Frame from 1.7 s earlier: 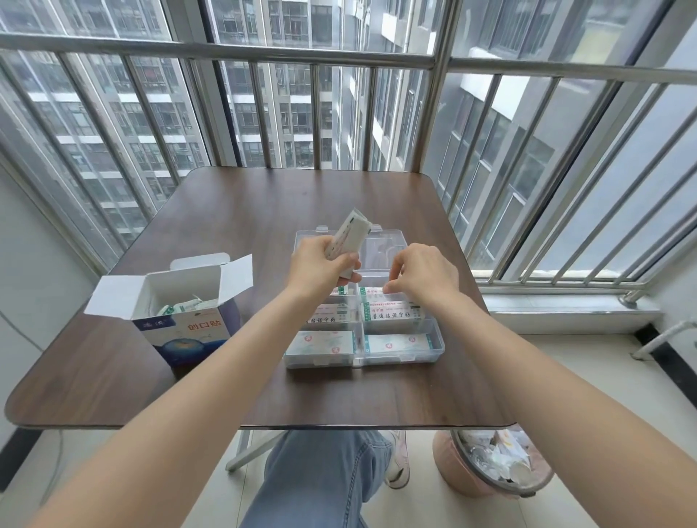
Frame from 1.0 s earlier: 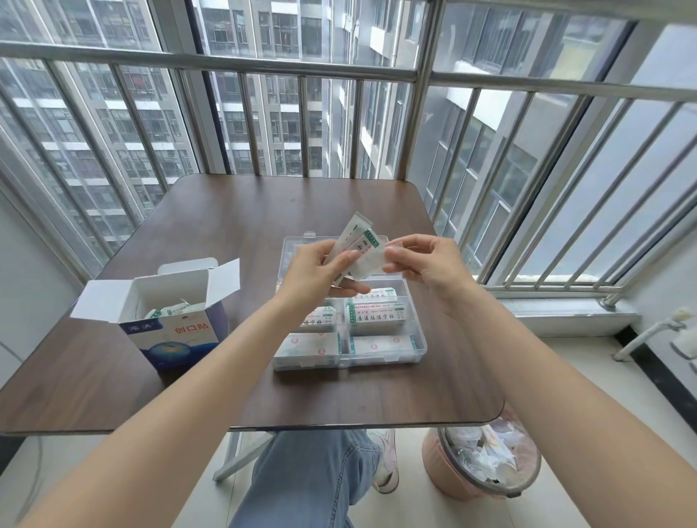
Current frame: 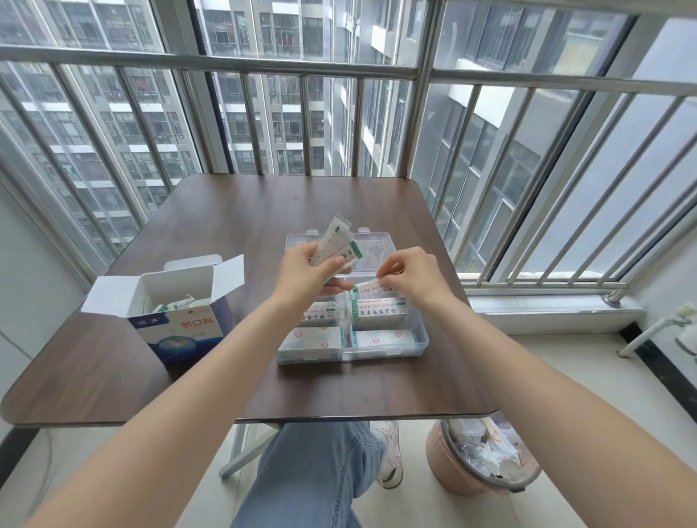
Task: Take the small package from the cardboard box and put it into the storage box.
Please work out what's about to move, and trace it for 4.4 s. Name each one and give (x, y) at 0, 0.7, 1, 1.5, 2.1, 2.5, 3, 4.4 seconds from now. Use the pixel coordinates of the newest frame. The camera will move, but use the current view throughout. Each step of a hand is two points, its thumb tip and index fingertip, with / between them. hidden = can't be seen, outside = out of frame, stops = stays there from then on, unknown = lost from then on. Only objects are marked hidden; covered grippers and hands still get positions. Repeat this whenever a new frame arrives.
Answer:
bunch of wrapped bandages: (334, 243) (352, 255) (360, 284) (333, 268) (345, 275) (350, 276) (352, 276) (373, 292)
white and green wrapped bandage: hidden (349, 245) (363, 253) (380, 301) (377, 304) (377, 305) (378, 305) (380, 315)
left hand: (343, 256)/(342, 251) (359, 270)/(360, 263) (360, 287)/(360, 280) (339, 280)/(340, 279) (353, 288)/(356, 284) (360, 291)/(362, 286) (361, 291)/(363, 283) (362, 302)/(356, 309)
right hand: (380, 281)/(377, 278) (379, 230)/(369, 240) (391, 233)/(388, 233) (401, 308)/(402, 302) (388, 328)/(389, 333) (384, 328)/(391, 337) (383, 323)/(394, 336) (403, 329)/(397, 324)

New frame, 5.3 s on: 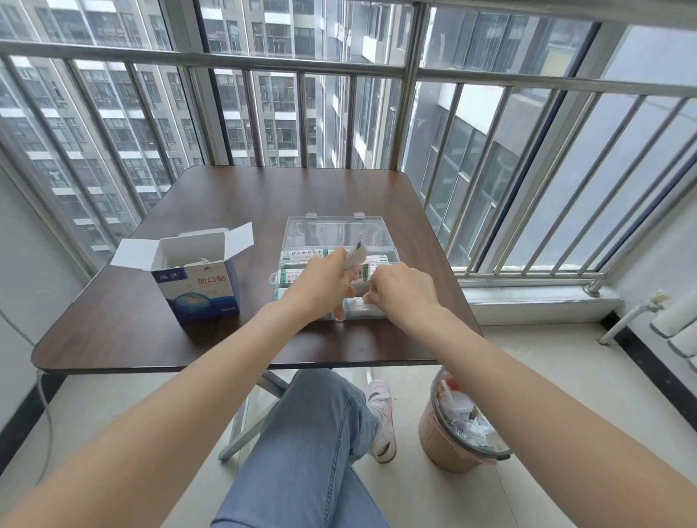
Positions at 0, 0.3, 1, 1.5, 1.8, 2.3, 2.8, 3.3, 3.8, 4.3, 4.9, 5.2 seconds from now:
bunch of wrapped bandages: (354, 257) (353, 257) (366, 226) (329, 201) (334, 204) (330, 203) (325, 211) (348, 222) (365, 240) (365, 261) (364, 258) hidden
white and green wrapped bandage: (362, 286) (360, 284) (370, 275) stops
white and green wrapped bandage: hidden hidden hidden hidden hidden (356, 224) (361, 255) (361, 259) (365, 258) hidden hidden hidden
left hand: (348, 266)/(342, 275) (348, 268)/(346, 277) (359, 224)/(374, 240) (319, 203)/(330, 209) (330, 218)/(332, 221) (334, 211)/(334, 210) (321, 214)/(327, 214) (337, 219)/(347, 229) (355, 237)/(356, 235) (343, 249)/(348, 248) (343, 224)/(349, 213) (269, 211)/(269, 182)
right hand: (367, 287)/(374, 279) (369, 289)/(377, 282) (374, 238)/(380, 231) (379, 232)/(384, 234) (369, 255)/(374, 254) (375, 210)/(372, 219) (374, 250)/(375, 250) (371, 259)/(370, 258) (374, 238)/(378, 237) (376, 255)/(379, 250) (371, 225)/(369, 233) (303, 216)/(290, 207)

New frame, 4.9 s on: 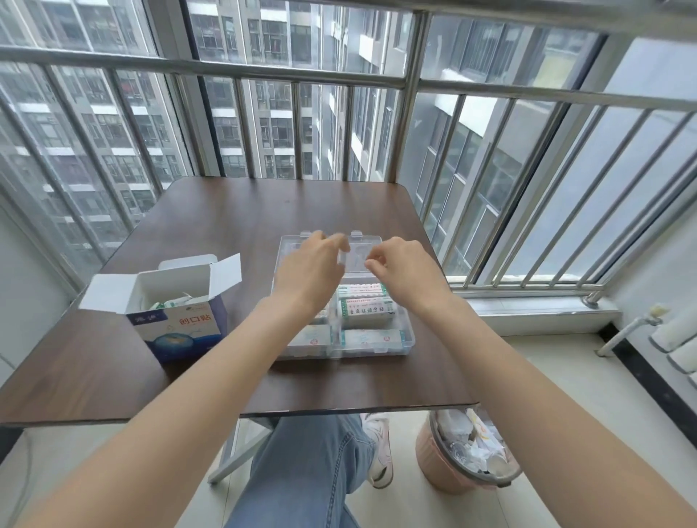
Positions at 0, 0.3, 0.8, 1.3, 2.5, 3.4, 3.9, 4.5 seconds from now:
blue and white cardboard box: (176, 311) (176, 311) (182, 318) (179, 333) (186, 320) (178, 309) stops
bunch of wrapped bandages: hidden hidden hidden hidden (183, 296) (296, 254) (331, 230) (336, 238)
white and green wrapped bandage: hidden hidden hidden hidden hidden (306, 286) (367, 258) (361, 287)
left hand: (339, 254)/(346, 241) (257, 248)/(258, 214) (163, 336)/(162, 264) (160, 380)/(151, 304) (166, 338)/(162, 268) (299, 279)/(297, 263) (330, 247)/(330, 239) (334, 253)/(334, 243)
right hand: (370, 255)/(367, 263) (296, 252)/(281, 239) (195, 291)/(199, 285) (190, 356)/(191, 338) (195, 281)/(203, 278) (327, 281)/(325, 262) (388, 256)/(387, 251) (371, 284)/(380, 278)

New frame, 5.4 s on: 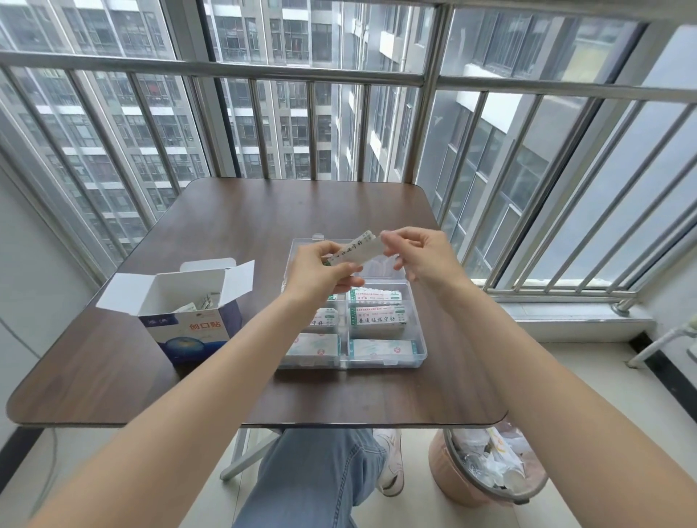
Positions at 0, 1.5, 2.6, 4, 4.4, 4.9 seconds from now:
bunch of wrapped bandages: (350, 248) (357, 268) (400, 325) (378, 291) (372, 294) (371, 293)
white and green wrapped bandage: (365, 251) (373, 295) (373, 295) hidden hidden hidden
left hand: (355, 266)/(354, 256) (344, 274)/(358, 259) (372, 275)/(371, 274) (352, 275)/(359, 274) (364, 288)/(364, 279) (360, 288)/(359, 281)
right hand: (382, 235)/(380, 245) (388, 269)/(389, 275) (400, 265)/(394, 267) (395, 279)/(397, 276) (378, 293)/(379, 285) (382, 291)/(383, 290)

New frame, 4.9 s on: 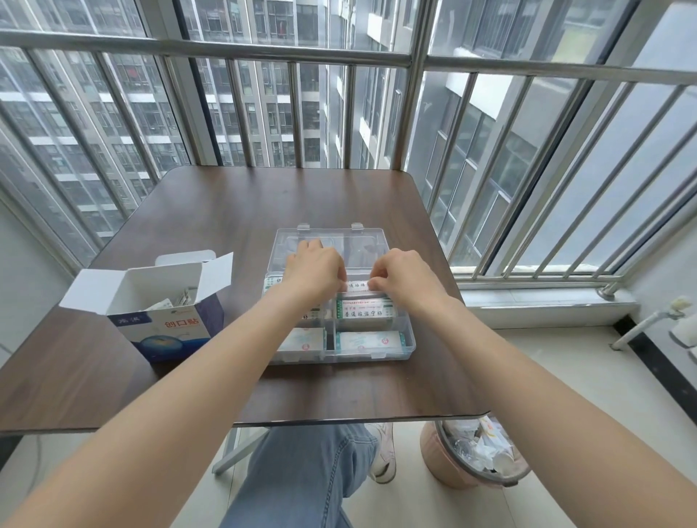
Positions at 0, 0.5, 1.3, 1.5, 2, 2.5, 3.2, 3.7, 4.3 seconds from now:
blue and white cardboard box: (162, 310) (162, 310) (166, 320) (157, 321) (164, 311) (179, 311) (192, 312) (201, 313) (196, 307)
left hand: (347, 279)/(346, 272) (344, 266)/(343, 256) (146, 332)/(140, 255) (147, 361)/(121, 283) (132, 374)/(108, 297) (150, 367)/(123, 301) (162, 361)/(133, 302) (169, 364)/(144, 305) (169, 356)/(137, 287)
right hand: (369, 282)/(371, 281) (374, 273)/(379, 269) (201, 310)/(202, 282) (201, 330)/(193, 318) (185, 325)/(171, 311) (201, 352)/(188, 330) (200, 349)/(169, 320) (204, 353)/(169, 319) (176, 362)/(170, 350)

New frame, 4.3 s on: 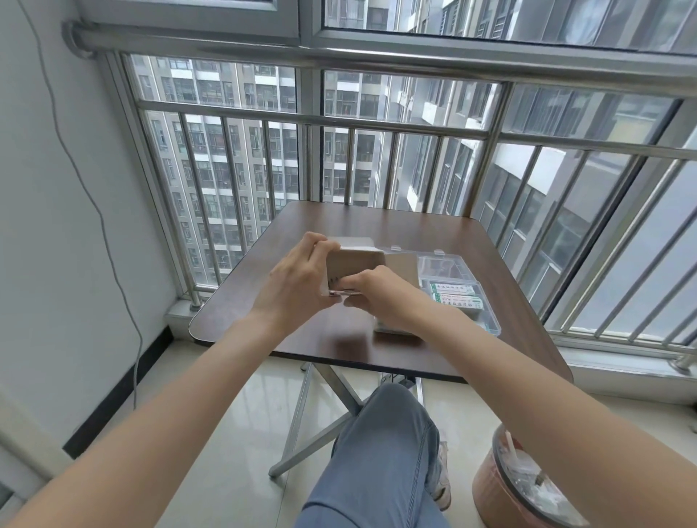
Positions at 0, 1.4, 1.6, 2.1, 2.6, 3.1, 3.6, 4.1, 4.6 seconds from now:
blue and white cardboard box: (355, 270) (317, 277) stops
bunch of wrapped bandages: (344, 290) (397, 245) (420, 254) (451, 253) (443, 251) (428, 233) (427, 240) (427, 245) (442, 248)
white and green wrapped bandage: hidden (409, 233) (432, 248) (462, 246) (469, 248) (463, 256) (453, 281) stops
white and green wrapped bandage: hidden hidden hidden hidden hidden (466, 226) (466, 226) (466, 226) (476, 241)
left hand: (338, 297)/(331, 248) (391, 239)/(382, 232) (417, 258)/(420, 265) (445, 262)/(449, 259) (440, 258)/(439, 258) (423, 240)/(425, 239) (422, 248)/(425, 248) (423, 251)/(420, 252) (441, 256)/(442, 257)
right hand: (345, 300)/(337, 295) (395, 238)/(393, 235) (424, 243)/(419, 249) (465, 243)/(456, 250) (474, 243)/(470, 246) (472, 253)/(469, 260) (456, 278)/(449, 275) (446, 283)/(443, 279) (466, 252)/(466, 244)

